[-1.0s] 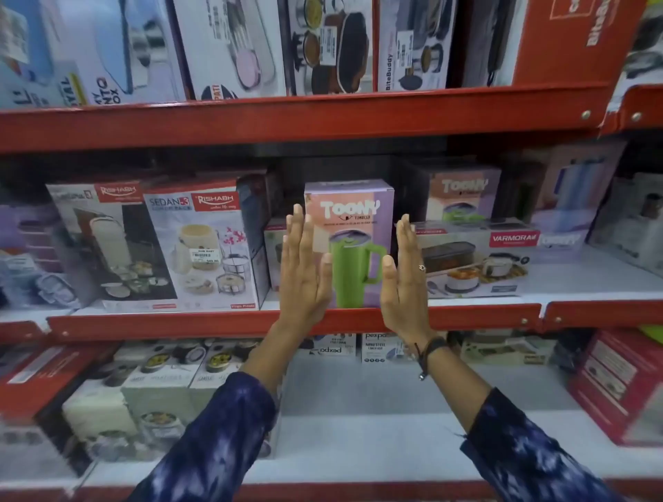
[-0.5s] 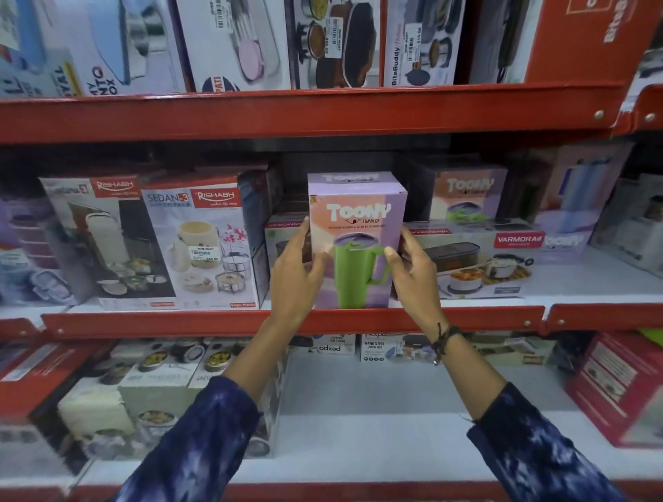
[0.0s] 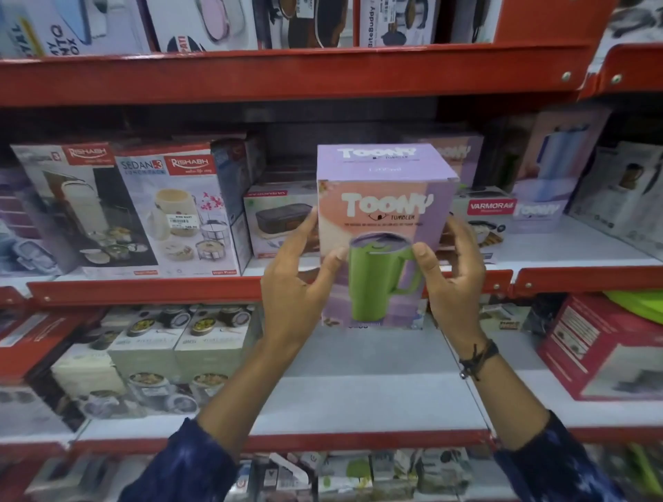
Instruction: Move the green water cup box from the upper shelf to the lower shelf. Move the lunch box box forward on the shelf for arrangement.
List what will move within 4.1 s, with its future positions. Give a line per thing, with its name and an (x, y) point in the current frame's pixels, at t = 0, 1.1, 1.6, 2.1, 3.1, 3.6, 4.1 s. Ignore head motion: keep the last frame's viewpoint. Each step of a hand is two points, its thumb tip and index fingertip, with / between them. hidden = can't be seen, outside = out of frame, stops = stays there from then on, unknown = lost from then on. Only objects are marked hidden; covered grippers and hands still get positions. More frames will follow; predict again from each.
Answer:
purple Toony green tumbler box: (381, 240) (384, 370) stops
white Varmora lunch box carton: (477, 228) (477, 228) (477, 228) (461, 209) (380, 276) (310, 223) (305, 234)
left hand: (337, 248)/(311, 210) (361, 387)/(350, 356) (374, 238)/(367, 227) (388, 221)/(380, 210) (305, 287)/(292, 263) (273, 234)/(236, 204) (296, 250)/(263, 215)
right hand: (420, 240)/(432, 215) (407, 375)/(416, 350) (493, 239)/(505, 222) (516, 222)/(516, 214) (461, 280)/(466, 259) (373, 235)/(387, 214) (359, 246)/(377, 198)

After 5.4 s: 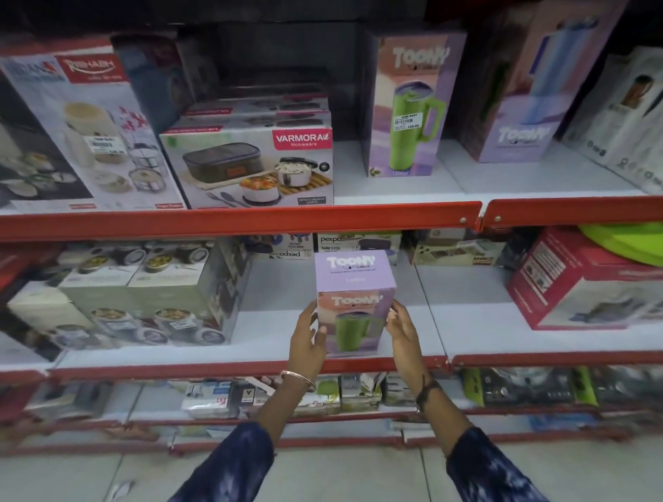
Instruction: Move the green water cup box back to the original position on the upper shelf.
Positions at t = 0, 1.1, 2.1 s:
purple Toony green tumbler box: (354, 306) (384, 199) (419, 126)
left hand: (332, 316)/(317, 305) (323, 217)/(317, 179) (379, 162)/(384, 107)
right hand: (386, 315)/(384, 298) (406, 221)/(432, 176) (432, 147)/(480, 95)

